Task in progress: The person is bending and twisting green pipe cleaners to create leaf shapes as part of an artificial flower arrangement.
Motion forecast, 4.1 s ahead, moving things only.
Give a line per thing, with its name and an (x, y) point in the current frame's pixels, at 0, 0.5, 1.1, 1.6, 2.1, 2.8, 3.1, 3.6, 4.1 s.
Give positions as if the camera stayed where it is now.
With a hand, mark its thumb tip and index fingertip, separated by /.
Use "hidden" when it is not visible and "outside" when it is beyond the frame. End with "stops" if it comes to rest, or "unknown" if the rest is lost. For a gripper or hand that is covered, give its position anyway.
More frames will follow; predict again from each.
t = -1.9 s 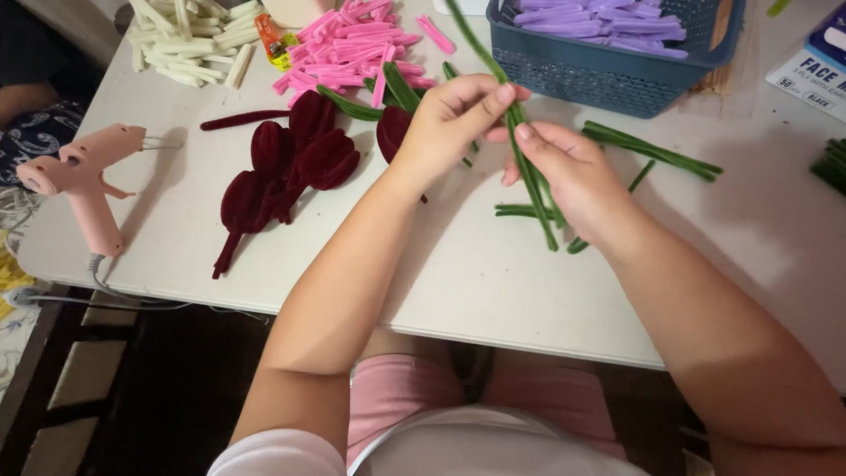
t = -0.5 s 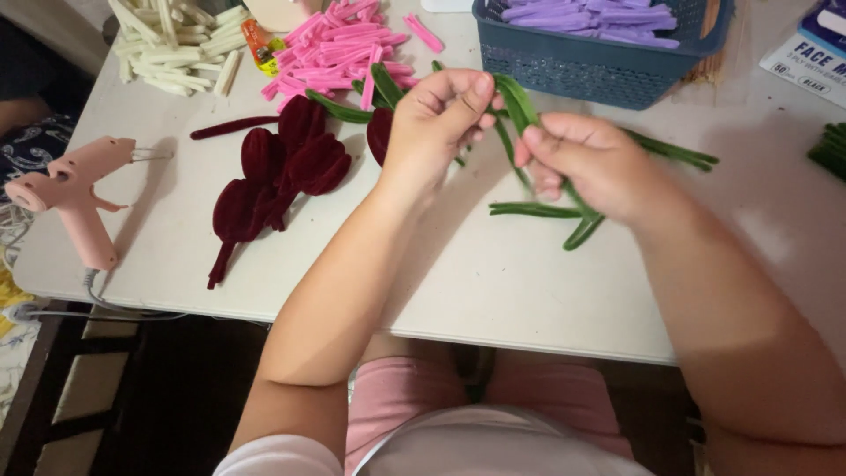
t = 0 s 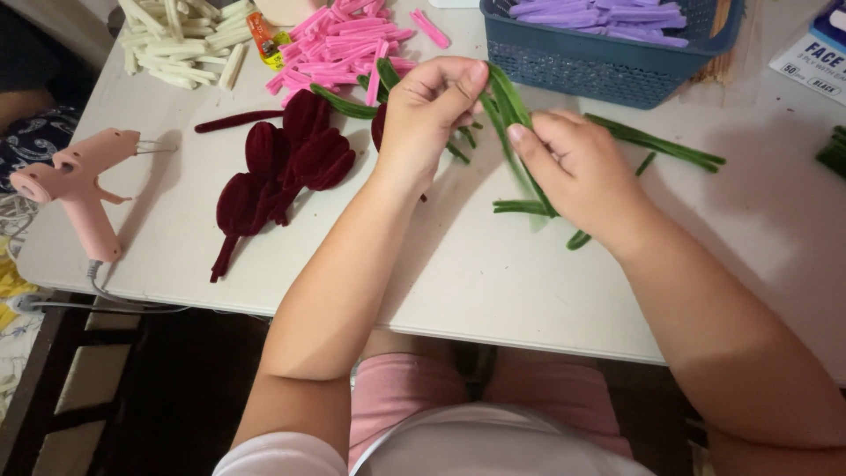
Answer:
green pipe cleaner leaf: (518, 132) (516, 142) (513, 144) (511, 149) (511, 155) (516, 143) (528, 179) (507, 149) (465, 119)
left hand: (480, 73)/(482, 73) (478, 76)/(477, 81) (472, 83)/(504, 69) (476, 86)/(501, 81) (477, 95)/(493, 96) (487, 81)/(454, 115) (510, 110)/(486, 138) (481, 75)/(465, 115) (424, 46)/(420, 82)
right hand: (514, 134)/(541, 165) (507, 139)/(480, 148) (506, 148)/(505, 179) (506, 161)/(506, 192) (505, 169)/(510, 206) (506, 146)/(494, 180) (515, 129)/(489, 144) (496, 150)/(487, 174) (486, 149)/(504, 195)

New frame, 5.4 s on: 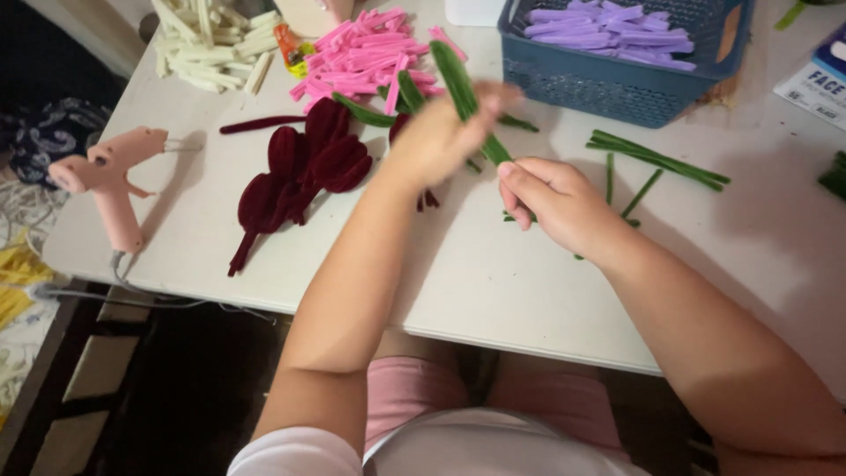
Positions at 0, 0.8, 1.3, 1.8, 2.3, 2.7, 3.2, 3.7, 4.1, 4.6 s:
green pipe cleaner leaf: (473, 111) (470, 107) (476, 107) (481, 111) (495, 254) (502, 198) (502, 206) (493, 184) (483, 181) (528, 165)
left hand: (495, 101)/(519, 97) (497, 104)/(519, 85) (413, 40)/(449, 26) (418, 45)/(435, 55) (545, 242)/(543, 256) (547, 179)/(554, 190) (547, 180)/(557, 187) (537, 139)/(545, 156) (531, 138)/(539, 153) (508, 181)/(496, 186)
right hand: (505, 167)/(512, 208) (509, 164)/(518, 206) (517, 158)/(526, 200) (524, 155)/(540, 197) (549, 245)/(600, 259) (594, 173)/(568, 131) (566, 171)/(561, 158) (554, 127)/(566, 103) (554, 129)/(555, 131) (534, 182)/(532, 169)

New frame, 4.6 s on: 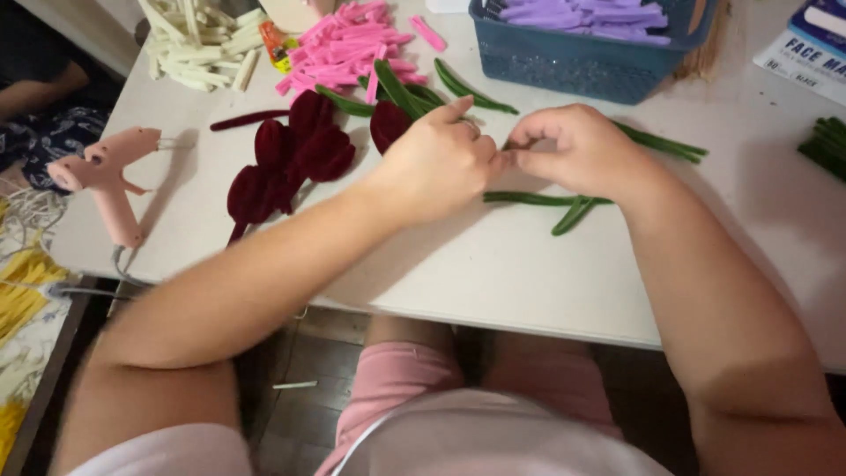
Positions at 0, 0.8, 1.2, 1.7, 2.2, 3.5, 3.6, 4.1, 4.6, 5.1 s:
green pipe cleaner leaf: (506, 149) (444, 197) (397, 214) (370, 225) (342, 244) (461, 75) (461, 41) (455, 86) (474, 86) (480, 75)
left hand: (488, 166)/(477, 172) (437, 209)/(432, 206) (438, 182)/(414, 203) (433, 213)/(432, 209) (432, 210)/(427, 212) (461, 116)/(418, 80) (466, 92)/(426, 65) (515, 96)/(551, 80) (388, 32)/(445, 19) (505, 86)/(521, 90)
right hand: (513, 166)/(511, 153) (451, 203)/(457, 199) (450, 198)/(451, 190) (444, 205)/(437, 189) (444, 206)/(447, 200) (505, 108)/(497, 122) (513, 99)/(507, 110) (504, 131)/(504, 140) (527, 127)/(535, 133) (514, 127)/(505, 145)

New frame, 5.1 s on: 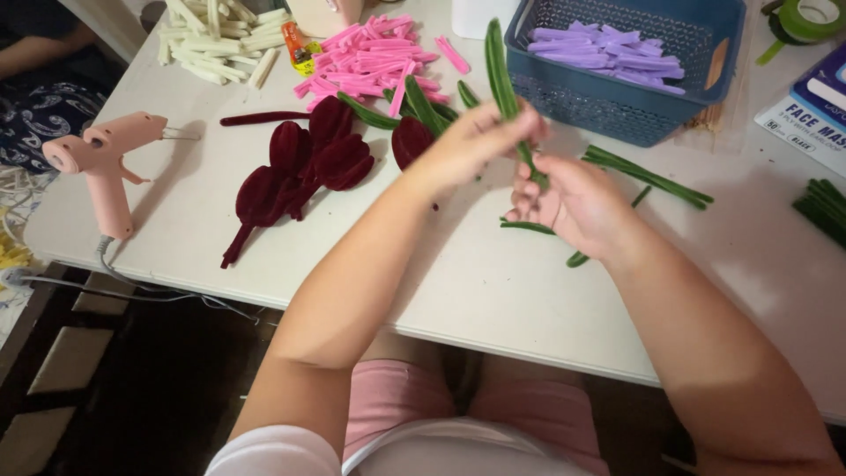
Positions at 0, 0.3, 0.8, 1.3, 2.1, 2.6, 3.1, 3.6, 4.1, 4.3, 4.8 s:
green pipe cleaner leaf: (509, 103) (506, 112) (492, 120) (499, 106) (490, 108) (474, 111) (500, 89) (477, 112) (472, 125) (474, 128) (490, 114)
left hand: (535, 117)/(547, 122) (556, 129)/(573, 127) (543, 139)/(578, 143) (391, 36)/(440, 28) (449, 57)/(473, 52) (512, 119)/(529, 88) (497, 102)/(529, 90) (545, 136)/(583, 114) (499, 103)/(521, 44) (457, 69)/(461, 23) (447, 65)/(466, 52)
right hand: (535, 156)/(524, 173) (528, 152)/(511, 160) (529, 168)/(518, 183) (533, 168)/(523, 184) (518, 169)/(510, 185) (519, 171)/(509, 180) (525, 162)/(516, 165) (514, 175)/(503, 151) (514, 179)/(517, 192) (517, 178)/(524, 193) (531, 168)/(530, 183)

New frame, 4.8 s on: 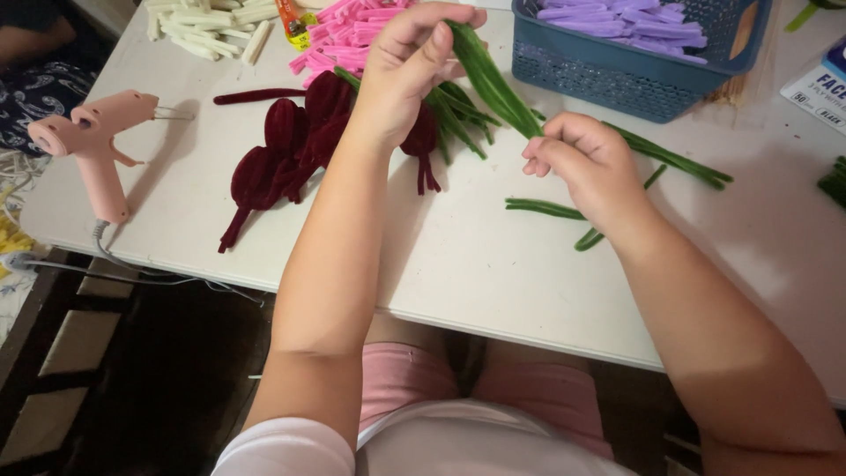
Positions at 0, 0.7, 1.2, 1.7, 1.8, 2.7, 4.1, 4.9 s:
green pipe cleaner leaf: (494, 86) (459, 72) stops
green pipe cleaner: (550, 208) (555, 210) (620, 94) (672, 87) (703, 87) (629, 133) (592, 121) (593, 119)
green pipe cleaner: (591, 238) (591, 238) (600, 157) (562, 146) (553, 133) (579, 70) (598, 120) (597, 122)
left hand: (448, 31)/(468, 17) (430, 26)/(414, 4) (556, 134)/(562, 128) (588, 167)/(598, 170) (578, 142)/(592, 149) (546, 99)/(549, 96) (579, 138)/(570, 149) (571, 143)/(581, 146)
right hand: (538, 144)/(537, 160) (552, 215)/(557, 214) (628, 77)/(633, 75) (705, 23)/(701, 15) (728, 19)/(729, 9) (587, 105)/(590, 116) (593, 95)/(599, 85) (602, 88)/(594, 85)

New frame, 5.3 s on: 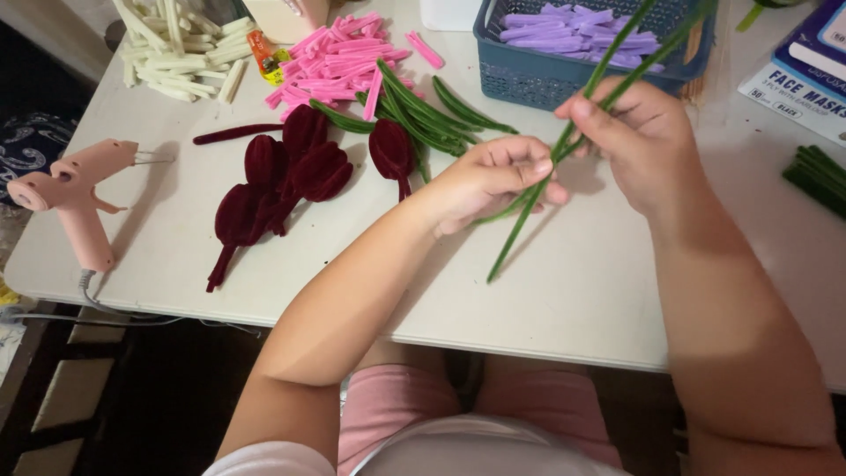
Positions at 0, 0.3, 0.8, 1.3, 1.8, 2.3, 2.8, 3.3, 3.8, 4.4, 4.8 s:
green pipe cleaner: (558, 152) (566, 190) (552, 169) (553, 139) (555, 164) (544, 147) (522, 137) (490, 128) (487, 148) (487, 125) (483, 130)
green pipe cleaner: (562, 155) (566, 190) (556, 167) (564, 137) (559, 162) (554, 149) (533, 136) (500, 128) (491, 153) (493, 130) (490, 138)
left hand: (547, 170)/(547, 174) (548, 195)/(569, 199) (541, 191)/(557, 182) (547, 154)/(542, 157) (540, 173)/(571, 186) (539, 169)/(539, 177) (528, 143)/(515, 149) (488, 97)/(472, 114) (482, 99)/(471, 111) (456, 88)/(482, 73) (466, 88)/(473, 95)
right hand: (575, 108)/(566, 110) (573, 201)/(566, 187) (563, 164)/(553, 162) (547, 144)/(551, 145) (562, 162)/(554, 154) (542, 157)/(540, 158) (543, 131)/(555, 124) (564, 110)/(545, 92) (487, 170)/(466, 174) (509, 157)/(501, 191) (495, 167)/(468, 180)

